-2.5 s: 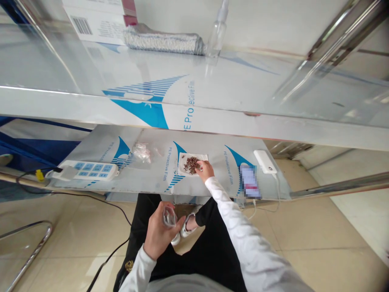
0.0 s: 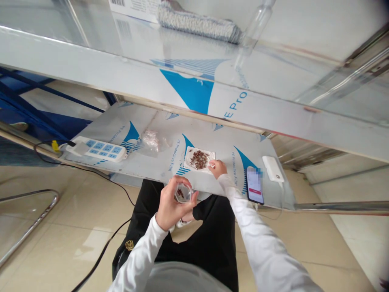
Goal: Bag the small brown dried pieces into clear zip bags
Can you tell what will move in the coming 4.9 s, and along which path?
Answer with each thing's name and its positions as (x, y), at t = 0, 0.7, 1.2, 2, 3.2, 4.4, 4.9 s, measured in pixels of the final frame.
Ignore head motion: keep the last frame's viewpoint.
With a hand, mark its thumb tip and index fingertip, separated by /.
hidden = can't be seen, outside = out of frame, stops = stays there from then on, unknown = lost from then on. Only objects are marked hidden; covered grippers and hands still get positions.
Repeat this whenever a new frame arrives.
small clear zip bag: (183, 193) (191, 196) (194, 195) (196, 196) (223, 164) stops
small clear zip bag: hidden hidden hidden hidden (155, 149) (154, 146) (193, 196)
pinch of brown dried pieces: (211, 165) (198, 190) hidden hidden hidden hidden hidden
left hand: (194, 193)/(188, 187) (201, 198)/(196, 190) (196, 194)/(195, 187) (194, 186)/(193, 187) (162, 156)/(161, 154) (155, 152)/(154, 149) (192, 191)/(192, 189)
right hand: (211, 166)/(209, 164) (203, 189)/(202, 190) (205, 193)/(203, 194) (203, 188)/(201, 189) (229, 156)/(234, 157) (205, 193)/(203, 188) (199, 189)/(197, 187)

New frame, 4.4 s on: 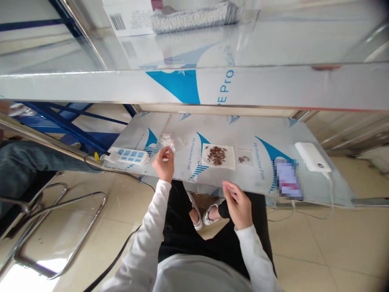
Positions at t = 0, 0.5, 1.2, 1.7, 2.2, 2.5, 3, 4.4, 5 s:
small clear zip bag: (168, 147) (210, 191) (213, 193) (214, 190) (204, 186) (205, 183) (211, 178) (208, 174) (212, 176)
left hand: (170, 152)/(170, 149) (209, 186)/(209, 184) (212, 190)/(211, 191) (219, 201)/(219, 177) (213, 187)/(204, 180) (215, 184)/(206, 179) (219, 180)/(213, 172) (213, 176)/(208, 173) (219, 177)/(215, 170)
right hand: (224, 187)/(222, 183) (215, 184)/(214, 182) (221, 191)/(212, 187) (217, 188)/(212, 190) (219, 162)/(216, 160) (217, 161)/(216, 161) (216, 172)/(215, 169) (216, 160)/(213, 158) (212, 175)/(208, 171)

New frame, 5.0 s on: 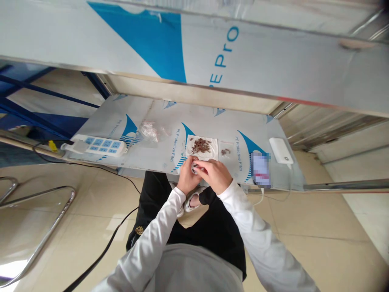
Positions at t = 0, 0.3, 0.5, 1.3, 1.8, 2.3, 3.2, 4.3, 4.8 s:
small clear zip bag: (195, 170) (196, 175) (198, 175) (199, 179) (201, 181) (202, 182) (199, 185) (227, 147) (227, 147)
left hand: (202, 170)/(199, 164) (204, 177)/(199, 164) (192, 165)/(194, 165) (197, 170)/(196, 170) (200, 173)/(199, 174) (202, 177)/(201, 177) (195, 172)/(198, 177) (157, 142)/(149, 137) (152, 142)/(152, 143)
right hand: (196, 169)/(192, 164) (200, 172)/(198, 174) (202, 172)/(201, 165) (201, 172)/(201, 172) (204, 174)/(204, 177) (205, 176)/(204, 177) (205, 178)/(198, 178) (226, 167)/(230, 159) (219, 202)/(216, 195)

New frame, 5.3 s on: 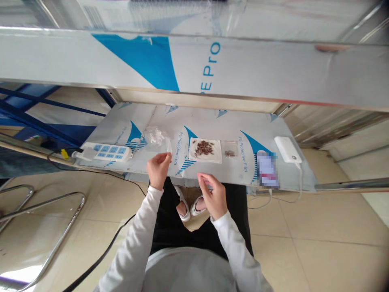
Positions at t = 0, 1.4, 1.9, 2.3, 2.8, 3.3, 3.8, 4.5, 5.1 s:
small clear zip bag: (167, 151) (201, 184) (191, 186) (190, 178) (203, 172) (194, 170) (189, 168) (197, 172) (188, 170)
left hand: (170, 154)/(169, 155) (203, 186)/(206, 179) (202, 191)/(195, 178) (201, 180)/(195, 172) (211, 173)/(207, 167) (204, 170)/(198, 167) (198, 168)/(192, 165) (203, 173)/(199, 170) (196, 171)/(191, 168)
right hand: (200, 179)/(196, 176) (202, 184)/(203, 188) (211, 154)/(207, 153) (212, 152)/(209, 152) (203, 167)/(199, 169) (210, 154)/(207, 151) (207, 154)/(204, 154) (194, 169)/(192, 167) (199, 155)/(199, 153)

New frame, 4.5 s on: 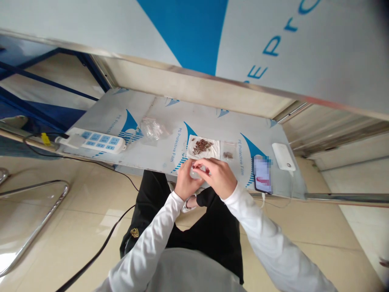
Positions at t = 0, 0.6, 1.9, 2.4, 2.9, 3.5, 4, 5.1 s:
small clear zip bag: (196, 172) (187, 169) (201, 181) (201, 183) (203, 184) (206, 186) (216, 173) (228, 150)
left hand: (202, 174)/(199, 170) (194, 171)/(190, 168) (195, 173)/(194, 172) (199, 176)/(198, 175) (201, 176)/(199, 177) (206, 180)/(206, 181) (187, 163)/(196, 167) (168, 159)/(167, 153)
right hand: (195, 169)/(192, 167) (198, 154)/(197, 152) (209, 179)/(209, 171) (205, 180)/(203, 178) (209, 180)/(208, 179) (210, 181)/(209, 183) (222, 159)/(220, 156) (208, 180)/(203, 176)

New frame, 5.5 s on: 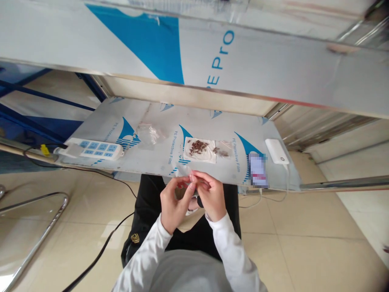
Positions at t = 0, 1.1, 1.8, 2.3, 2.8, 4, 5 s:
small clear zip bag: (191, 186) (181, 185) (176, 180) (188, 166) (190, 172) (177, 175) (182, 174)
pinch of brown dried pieces: hidden hidden hidden hidden hidden (204, 154) (182, 169)
left hand: (192, 186)/(191, 181) (187, 184)/(183, 180) (182, 180)/(179, 176) (192, 168)/(189, 162) (196, 173)/(195, 166) (185, 173)/(180, 169) (190, 174)/(185, 167)
right hand: (193, 178)/(191, 173) (193, 155)/(194, 151) (194, 152)/(191, 150) (194, 158)/(187, 157) (197, 170)/(190, 168) (201, 156)/(200, 153) (184, 170)/(184, 170)

